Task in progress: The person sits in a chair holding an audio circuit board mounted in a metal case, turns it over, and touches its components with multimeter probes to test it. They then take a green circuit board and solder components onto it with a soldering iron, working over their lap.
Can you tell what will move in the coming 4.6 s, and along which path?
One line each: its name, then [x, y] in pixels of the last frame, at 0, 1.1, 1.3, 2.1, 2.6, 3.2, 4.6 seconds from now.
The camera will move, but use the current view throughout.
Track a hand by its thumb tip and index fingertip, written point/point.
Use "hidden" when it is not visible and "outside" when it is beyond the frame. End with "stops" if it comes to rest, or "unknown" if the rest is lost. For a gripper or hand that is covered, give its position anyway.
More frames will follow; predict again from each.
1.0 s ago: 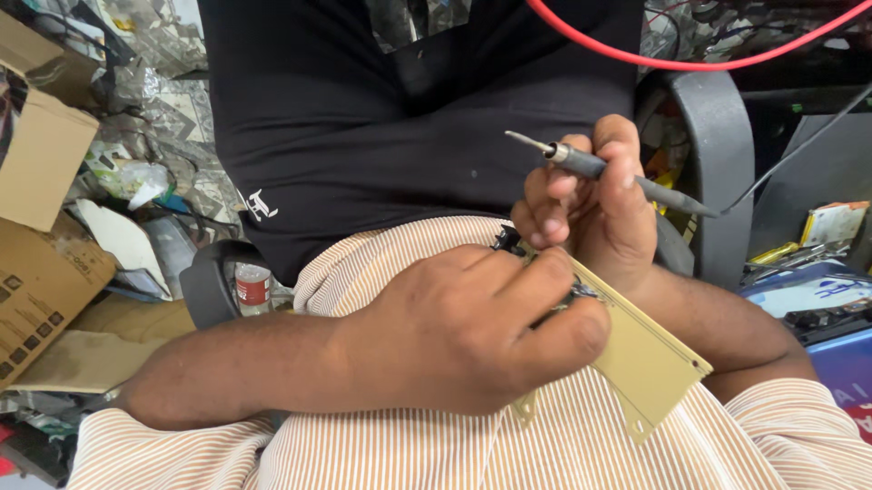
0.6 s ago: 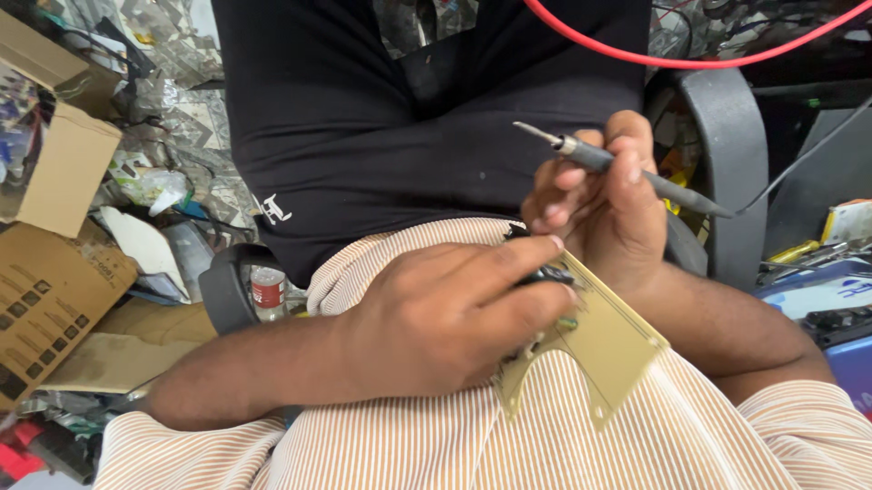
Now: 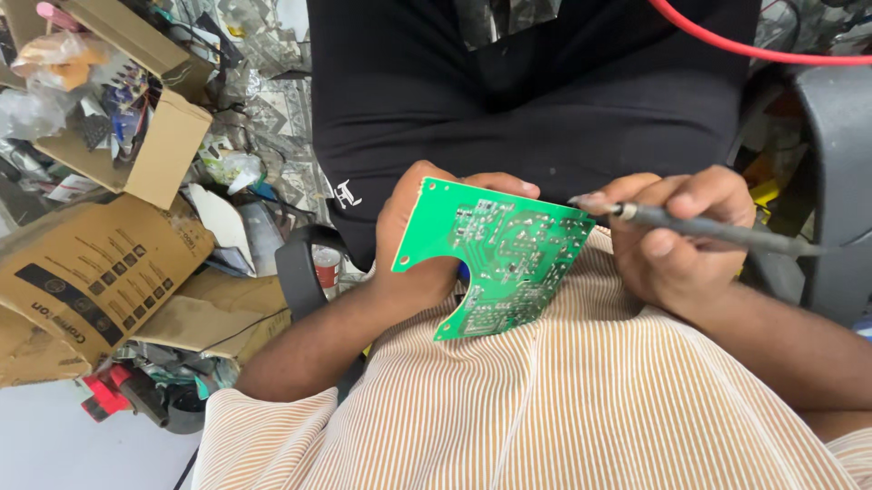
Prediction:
green and tan circuit board: [501, 256] [493, 264] [494, 266] [500, 275] [500, 270] [499, 275] outside
soldering iron: [695, 227] [663, 293] [661, 293] [657, 306] [658, 302] [678, 292] [732, 216]
left hand: [493, 230]/[465, 212] [482, 227]/[482, 204] [482, 231]/[483, 206] [501, 258]/[491, 218] [508, 254]/[488, 210] [489, 237]/[477, 202] unknown
right hand: [655, 242]/[679, 212] [609, 292]/[629, 269] [609, 291]/[630, 271] [602, 306]/[626, 287] [605, 299]/[629, 278] [635, 297]/[659, 268] [650, 257]/[693, 236]

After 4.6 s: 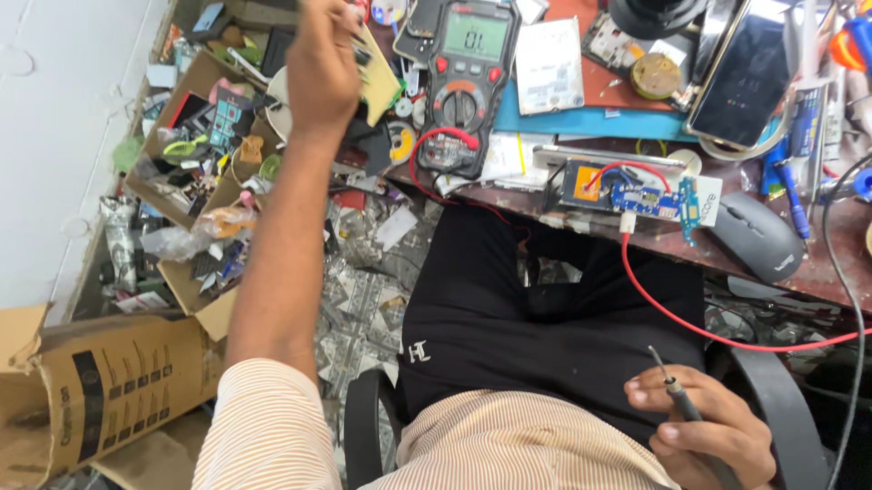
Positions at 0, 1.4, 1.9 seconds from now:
green and tan circuit board: [368, 68] [420, 99] [420, 99]
soldering iron: [691, 415] [779, 386] [757, 393]
small electronic component: hidden [681, 380] [668, 356]
left hand: [342, 16]/[341, 11] [668, 390]/[669, 372] [664, 360]/[655, 344]
right hand: [648, 438]/[670, 423] [689, 395]/[756, 384] [667, 377]/[730, 385]

